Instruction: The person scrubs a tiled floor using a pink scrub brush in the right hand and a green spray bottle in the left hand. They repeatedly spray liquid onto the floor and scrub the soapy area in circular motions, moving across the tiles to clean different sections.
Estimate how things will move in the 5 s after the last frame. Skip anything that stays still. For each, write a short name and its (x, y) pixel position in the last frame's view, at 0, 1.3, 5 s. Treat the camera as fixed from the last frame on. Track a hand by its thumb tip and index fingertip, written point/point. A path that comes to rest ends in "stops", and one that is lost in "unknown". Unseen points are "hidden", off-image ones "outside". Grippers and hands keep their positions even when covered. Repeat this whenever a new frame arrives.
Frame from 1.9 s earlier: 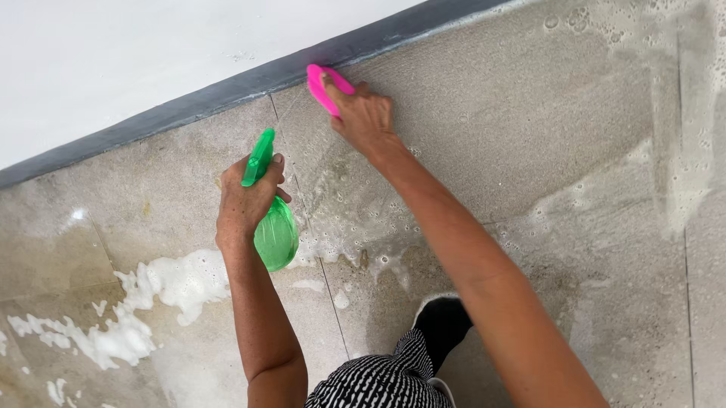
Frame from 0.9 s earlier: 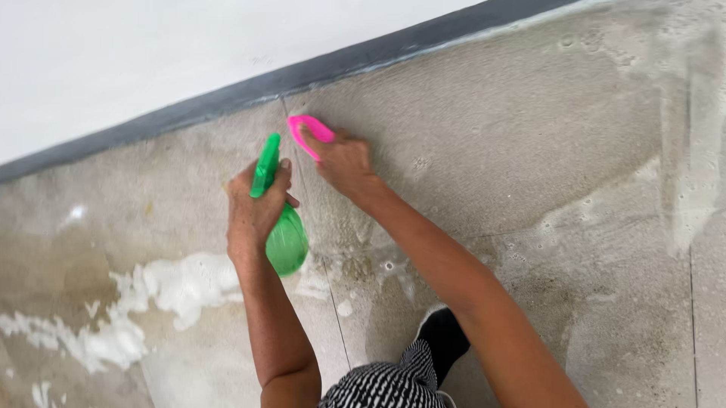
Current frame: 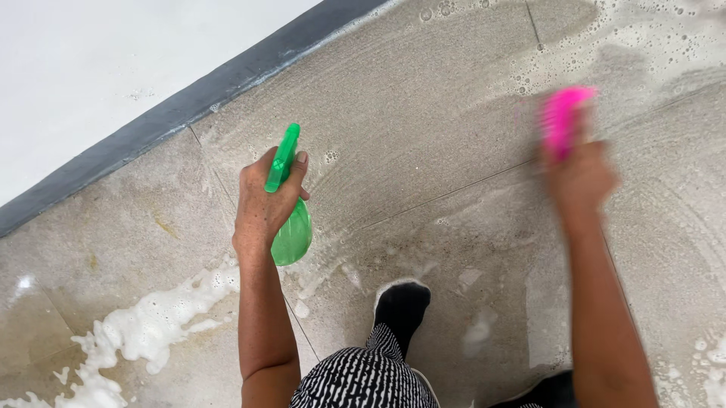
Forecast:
pink scrub brush: (565, 120) outside (544, 203)
green spray bottle: (289, 204) (398, 211) (557, 237)
left hand: (306, 155)/(299, 168) (436, 186)/(422, 194) (599, 221)/(573, 218)
right hand: (534, 145)/(571, 110) (661, 116)/outside (545, 218)/(538, 184)

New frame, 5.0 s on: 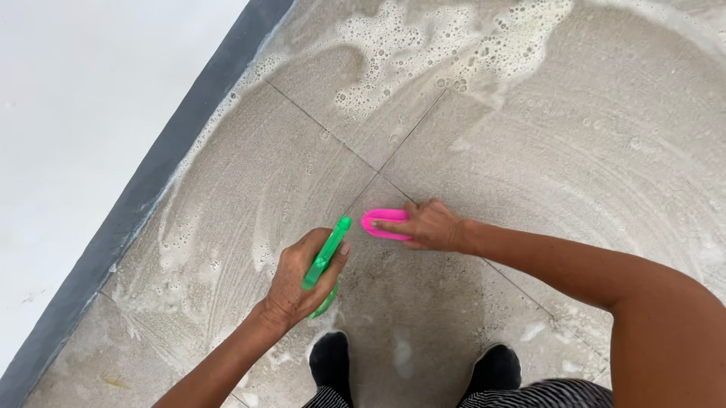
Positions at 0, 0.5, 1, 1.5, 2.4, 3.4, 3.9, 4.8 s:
pink scrub brush: (388, 224) (414, 239) (548, 176) (596, 166) (488, 226) (544, 299) (555, 129) (458, 136)
green spray bottle: (324, 272) (417, 272) (491, 292) (528, 303) (475, 287) (554, 297) (538, 287) (455, 270)
left hand: (346, 248)/(337, 251) (444, 249)/(431, 249) (523, 274)/(506, 274) (567, 291)/(546, 290) (507, 274)/(488, 276) (591, 306)/(568, 296) (568, 276)/(550, 272) (477, 248)/(466, 252)
right hand: (399, 234)/(371, 214) (419, 253)/(410, 239) (549, 196)/(562, 166) (581, 191)/(603, 159) (494, 248)/(494, 226) (592, 269)/(617, 236) (572, 147)/(606, 114) (471, 149)/(466, 123)

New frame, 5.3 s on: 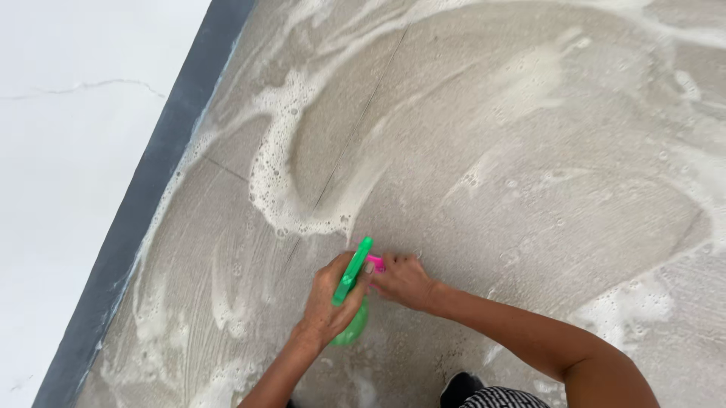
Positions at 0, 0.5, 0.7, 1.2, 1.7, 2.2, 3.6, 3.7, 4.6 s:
pink scrub brush: (375, 264) (412, 133) (376, 156) (258, 364) (281, 333) (334, 264) (245, 400) (314, 263) (255, 295)
green spray bottle: (352, 295) (277, 369) (251, 375) outside outside outside outside outside outside
left hand: (370, 268)/(366, 272) (291, 324)/(291, 329) (270, 344)/(268, 350) (212, 400)/(213, 401) outside outside outside outside outside
right hand: (381, 267)/(365, 249) (422, 157)/(411, 116) (392, 180)/(372, 149) (279, 366)/(273, 355) (295, 339)/(273, 322) (340, 286)/(330, 260) (259, 403)/(240, 400) (326, 281)/(312, 257) (265, 285)/(273, 277)

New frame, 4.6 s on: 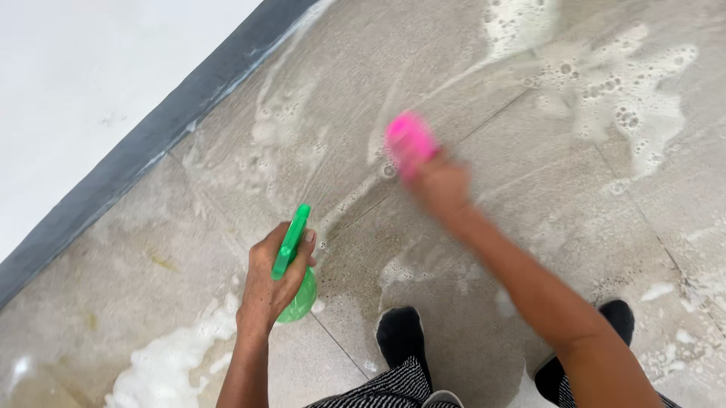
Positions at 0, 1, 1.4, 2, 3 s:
pink scrub brush: (412, 145) (334, 18) (304, 200) (363, 209) (621, 154)
green spray bottle: (294, 266) (222, 266) (248, 248) (306, 250) (441, 222)
left hand: (314, 232)/(311, 237) (227, 234)/(233, 241) (261, 223)/(263, 228) (328, 220)/(321, 230) (475, 208)/(459, 212)
right hand: (441, 137)/(442, 134) (343, 50)/(352, 6) (333, 202)/(308, 183) (391, 203)/(384, 183) (596, 173)/(641, 135)

